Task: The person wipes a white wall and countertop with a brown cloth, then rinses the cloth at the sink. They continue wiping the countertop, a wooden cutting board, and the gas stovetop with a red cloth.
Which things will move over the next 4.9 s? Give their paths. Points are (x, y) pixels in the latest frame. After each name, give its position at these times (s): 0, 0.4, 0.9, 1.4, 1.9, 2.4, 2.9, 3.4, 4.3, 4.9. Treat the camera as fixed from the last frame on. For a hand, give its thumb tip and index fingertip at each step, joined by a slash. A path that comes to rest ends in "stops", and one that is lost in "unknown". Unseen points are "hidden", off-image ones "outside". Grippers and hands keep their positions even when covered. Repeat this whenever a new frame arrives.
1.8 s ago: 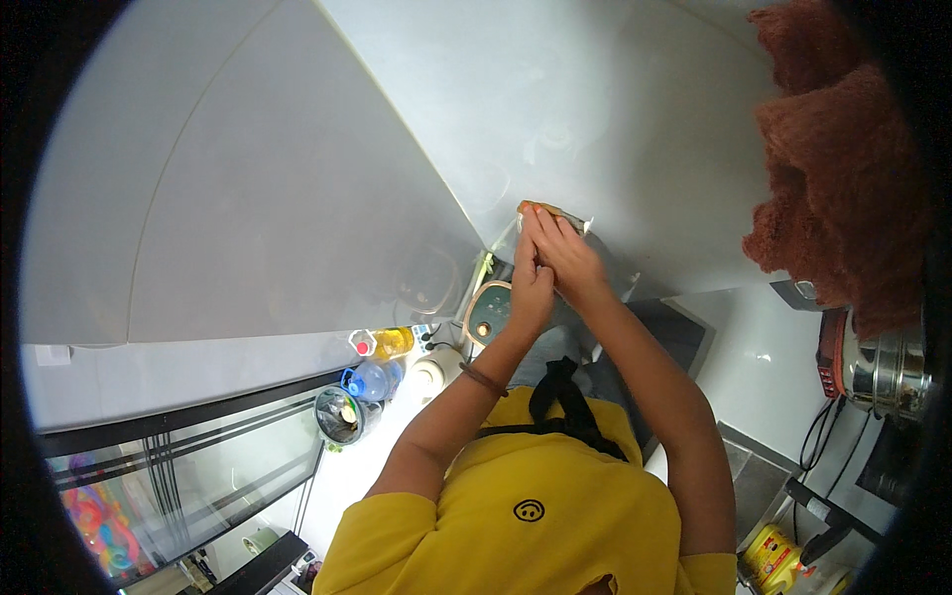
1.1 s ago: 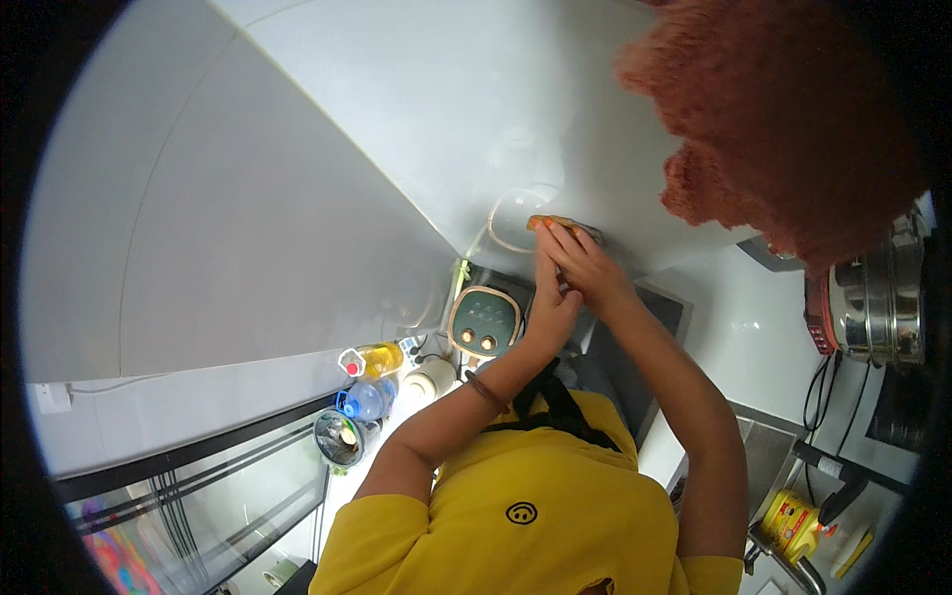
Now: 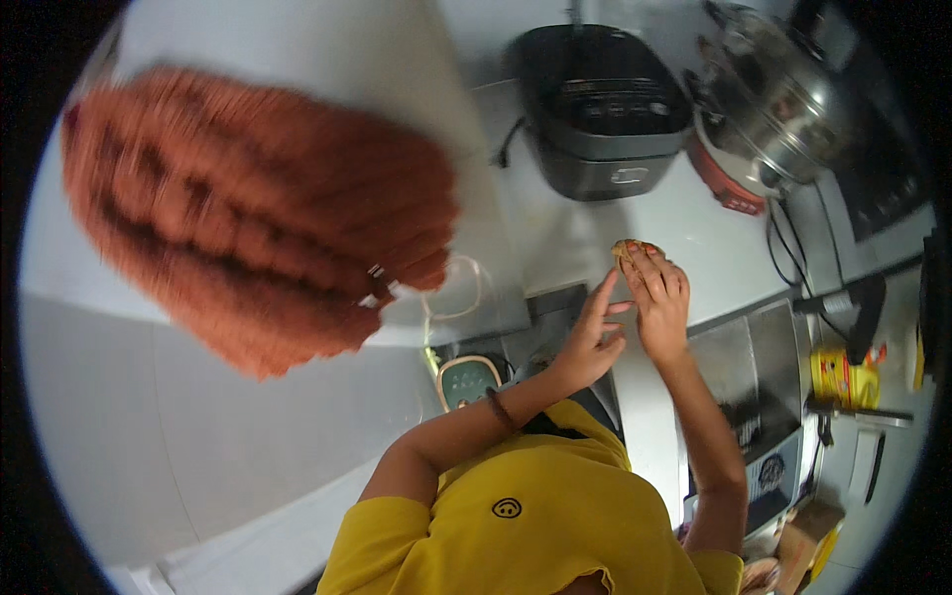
brown cloth: (631, 250) (699, 319) (738, 385) (781, 404) (795, 395) (796, 405) (790, 414) (789, 407) (787, 391) (783, 393)
left hand: (620, 337)/(615, 272) (664, 295)/(670, 282) (747, 368)/(752, 380) (787, 389)/(787, 394) (800, 382)/(800, 384) (804, 377)/(805, 386) (804, 395)/(801, 399) (798, 384)/(794, 382) (795, 365)/(796, 381) (793, 382)/(796, 384)
right hand: (635, 292)/(628, 263) (708, 337)/(713, 305) (744, 396)/(747, 374) (808, 447)/(820, 458) (823, 439)/(823, 436) (823, 442)/(821, 439) (819, 449)/(828, 464) (799, 416)/(800, 406) (798, 399)/(805, 389) (793, 394)/(788, 385)

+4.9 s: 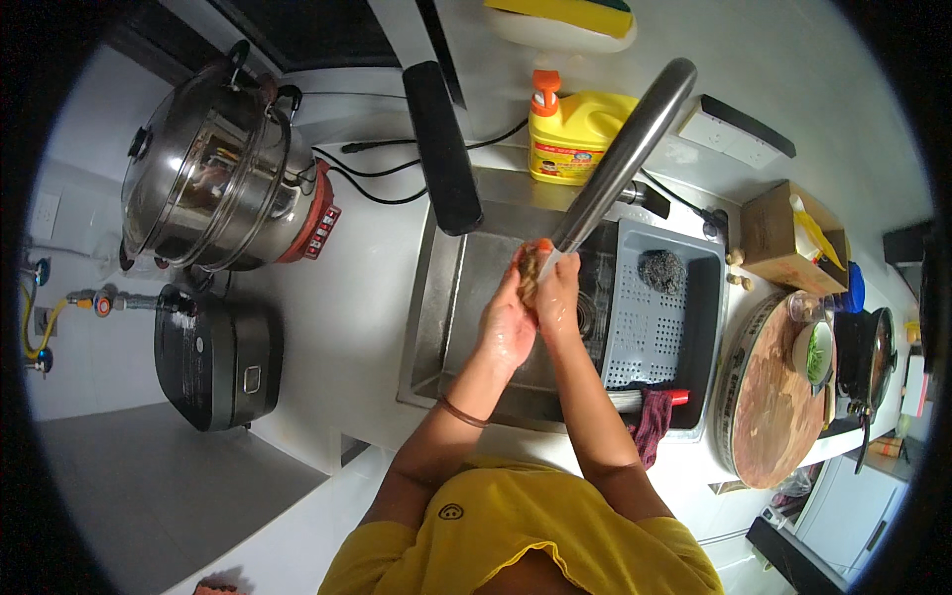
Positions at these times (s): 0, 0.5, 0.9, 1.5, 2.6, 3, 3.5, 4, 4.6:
brown cloth: (530, 274) (520, 271) (527, 290) (518, 279) (520, 289) (526, 315) (526, 332) (566, 326) (574, 315)
left hand: (513, 265)/(530, 247) (513, 267)/(527, 248) (495, 265)/(523, 250) (526, 273)/(545, 260) (523, 262)/(529, 260) (504, 257)/(514, 296) (510, 289)/(527, 304) (554, 311)/(553, 304) (549, 303)/(548, 292)
right hand: (545, 252)/(533, 250) (521, 280)/(530, 264) (554, 264)/(527, 259) (549, 267)/(560, 242) (622, 223)/(663, 211) (611, 246)/(653, 228) (533, 313)/(539, 293) (570, 320)/(576, 319) (609, 312)/(617, 300)

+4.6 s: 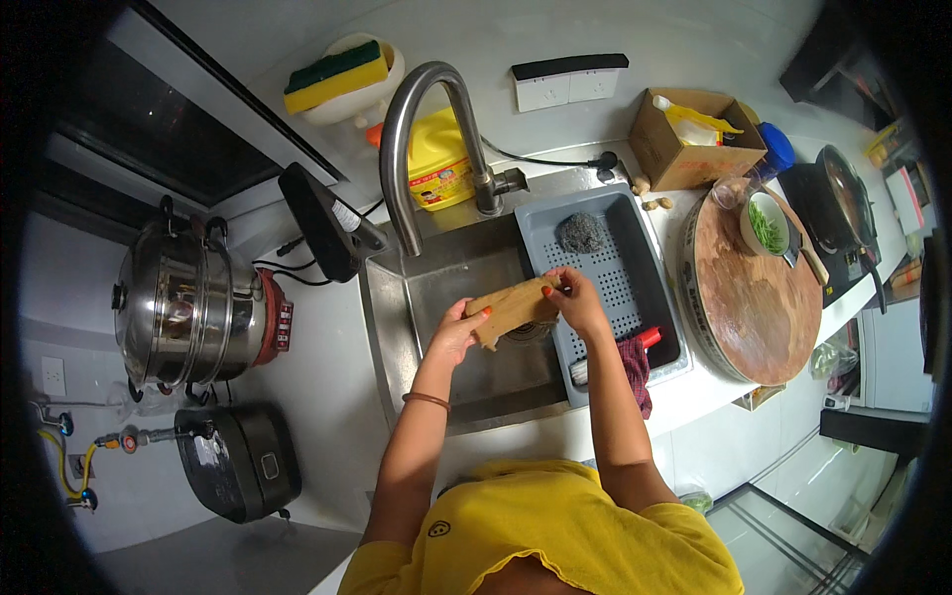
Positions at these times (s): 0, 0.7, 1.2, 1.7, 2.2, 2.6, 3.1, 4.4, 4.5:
brown cloth: (513, 308) (508, 263) (502, 269) (448, 275) (481, 279) (513, 254) (527, 243) stops
red checked cloth: (637, 372) (637, 372) (637, 372) (637, 372) (637, 372) (637, 372) (637, 372) (611, 368) (609, 367)
left hand: (485, 307)/(484, 299) (490, 262)/(493, 256) (484, 264)/(485, 259) (432, 268)/(424, 260) (463, 267)/(468, 261) (486, 242)/(489, 235) (496, 251)/(489, 239) (539, 351)/(543, 336) (540, 351)/(544, 337)
right hand: (543, 291)/(545, 277) (520, 281)/(525, 268) (526, 277)/(526, 271) (519, 325)/(525, 313) (531, 271)/(529, 261) (554, 251)/(549, 244) (560, 228)/(565, 210) (638, 352)/(626, 354) (637, 351)/(623, 352)

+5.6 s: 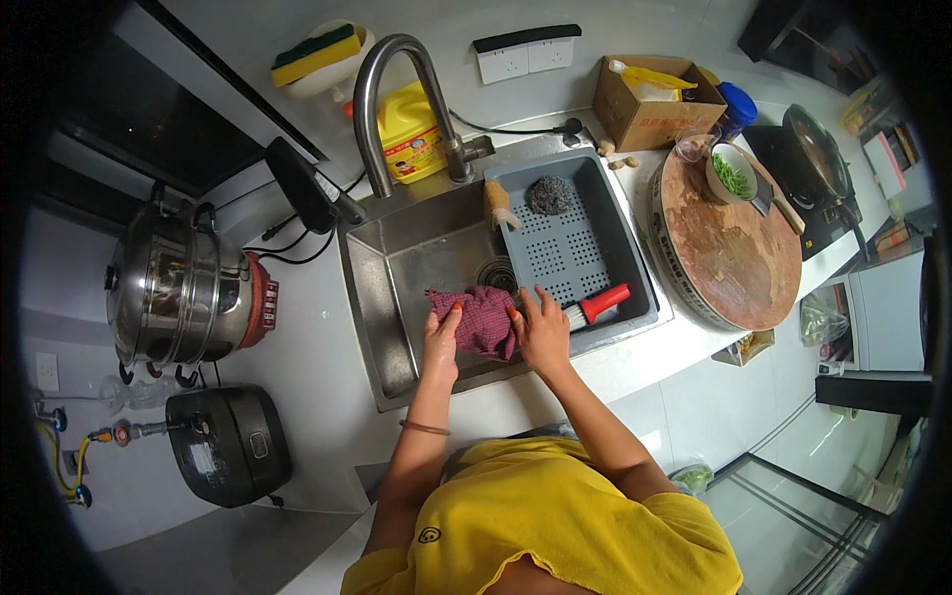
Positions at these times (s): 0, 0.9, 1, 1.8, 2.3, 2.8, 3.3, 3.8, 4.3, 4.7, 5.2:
red checked cloth: (478, 320) (486, 298) (493, 290) (509, 261) (504, 262) (512, 261) (497, 258) (417, 244) (412, 225) (401, 215) (396, 226)
metal faucet lever: (480, 146) (480, 146) (480, 146) (480, 146) (480, 146) (480, 146) (480, 146) (480, 146) (480, 146) (487, 146) (506, 149)
left hand: (458, 307)/(455, 297) (460, 292)/(461, 289) (468, 287)/(469, 284) (493, 273)/(492, 267) (480, 274)/(480, 266) (490, 273)/(490, 265) (471, 269)/(472, 260) (398, 256)/(399, 248) (397, 245)/(397, 231) (401, 228)/(405, 221) (414, 229)/(417, 224)
right hand: (518, 314)/(525, 291) (547, 318)/(541, 306) (571, 298)/(571, 282) (607, 280)/(614, 258) (590, 265)/(597, 262) (647, 243)/(651, 235) (614, 249)/(611, 244) (495, 274)/(496, 267) (485, 223)/(495, 197) (489, 146)/(501, 143) (506, 145)/(511, 153)

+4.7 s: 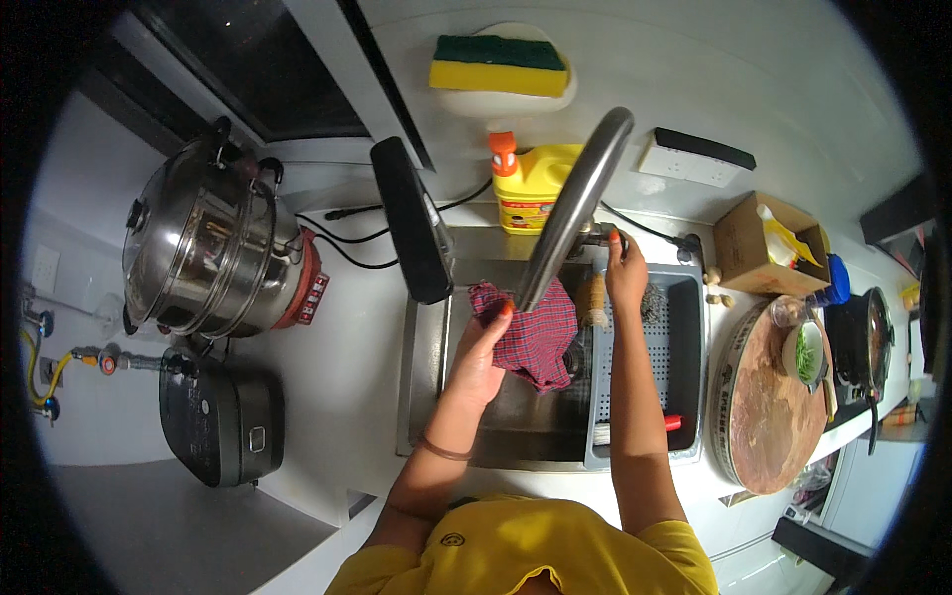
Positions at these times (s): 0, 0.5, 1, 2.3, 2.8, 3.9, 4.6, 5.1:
red checked cloth: (533, 332) (530, 337) (535, 331) (515, 331) (538, 327) (496, 322) (521, 347) (490, 315)
metal faucet lever: (610, 234) (621, 237) (635, 236) (622, 239) stops
left hand: (505, 311)/(508, 298) (518, 315)/(518, 305) (518, 315)/(526, 300) (499, 318)/(507, 298) (487, 325)/(514, 313) (499, 316)/(523, 302) (509, 304)/(523, 299) (502, 302)/(514, 302)
right hand: (612, 234)/(621, 231) (622, 233)/(621, 240) (625, 244)/(640, 241) (524, 301)/(525, 291) (496, 352)/(497, 330) (503, 321)/(509, 294) (533, 300)/(514, 309) (511, 309)/(502, 302)

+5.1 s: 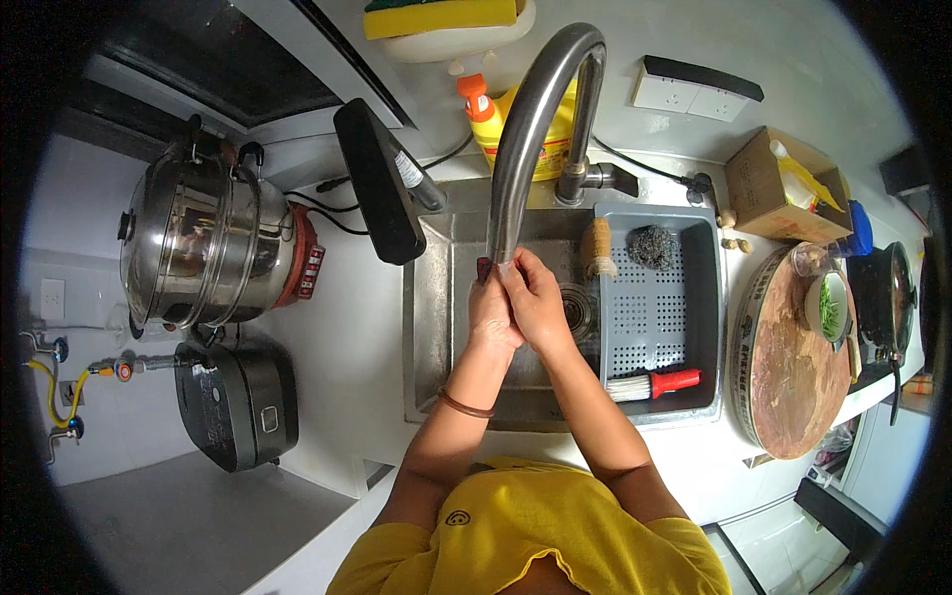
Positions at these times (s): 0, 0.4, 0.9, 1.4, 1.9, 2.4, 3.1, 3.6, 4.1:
red checked cloth: (485, 269) (521, 289) (509, 289) (506, 294) (502, 307) (517, 339) (511, 362) (508, 375) (486, 373)
left hand: (497, 255)/(511, 254) (493, 255)/(509, 262) (476, 263)/(501, 258) (473, 265)/(497, 261) (479, 282)/(507, 274) (476, 313)/(494, 289) (486, 341)/(513, 321) (484, 355)/(505, 352) (468, 392)/(454, 359)
right hand: (505, 262)/(496, 255) (582, 220)/(599, 201) (607, 195)/(640, 181) (588, 211)/(630, 180) (500, 329)/(512, 270) (495, 339)/(500, 326) (504, 332)/(499, 346) (521, 343)/(493, 349) (505, 365)/(502, 340)

